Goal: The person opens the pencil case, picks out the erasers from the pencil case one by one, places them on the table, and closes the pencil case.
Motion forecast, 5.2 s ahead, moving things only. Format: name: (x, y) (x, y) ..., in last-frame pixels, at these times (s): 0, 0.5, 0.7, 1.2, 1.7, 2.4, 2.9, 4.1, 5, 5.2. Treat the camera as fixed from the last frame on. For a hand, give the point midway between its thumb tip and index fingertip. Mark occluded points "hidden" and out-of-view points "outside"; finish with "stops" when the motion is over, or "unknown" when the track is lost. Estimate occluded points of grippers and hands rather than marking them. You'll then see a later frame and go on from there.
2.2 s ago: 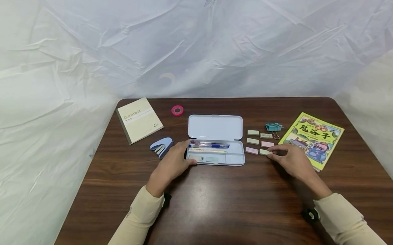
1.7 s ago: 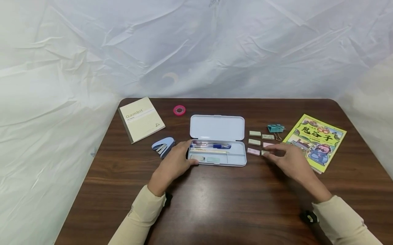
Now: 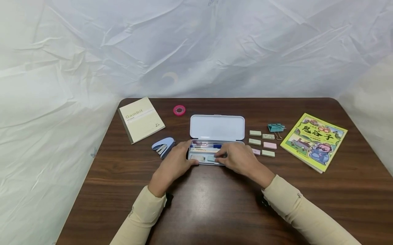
pale blue-green eraser: (213, 159) (213, 159) (213, 158) (213, 157) (233, 153) (253, 159) (254, 160) hidden (255, 161) (255, 161)
right hand: (217, 160) (216, 160) (216, 159) (217, 159) (238, 156) (259, 162) (259, 163) (245, 160) (203, 158) (202, 158)

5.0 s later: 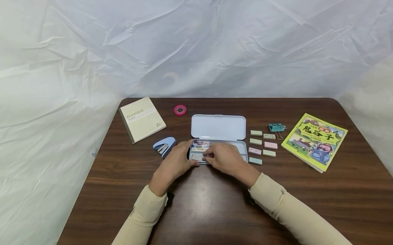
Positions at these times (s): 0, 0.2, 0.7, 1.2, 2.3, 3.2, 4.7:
off-white eraser: (198, 157) (198, 157) (199, 157) (199, 155) (245, 156) (273, 164) (272, 163)
right hand: (204, 158) (203, 158) (202, 159) (204, 159) (250, 158) (281, 166) (281, 160)

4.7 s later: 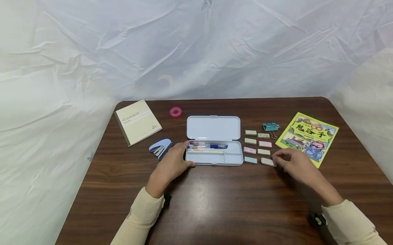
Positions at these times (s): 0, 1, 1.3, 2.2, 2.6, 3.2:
light blue pencil case: (214, 141) (214, 140) (214, 141) (214, 146) (215, 150) (215, 152)
left hand: (193, 152) (194, 117) (194, 118) (189, 129) (191, 141) (194, 154)
right hand: (276, 159) (244, 121) (242, 120) (246, 130) (245, 138) (235, 154)

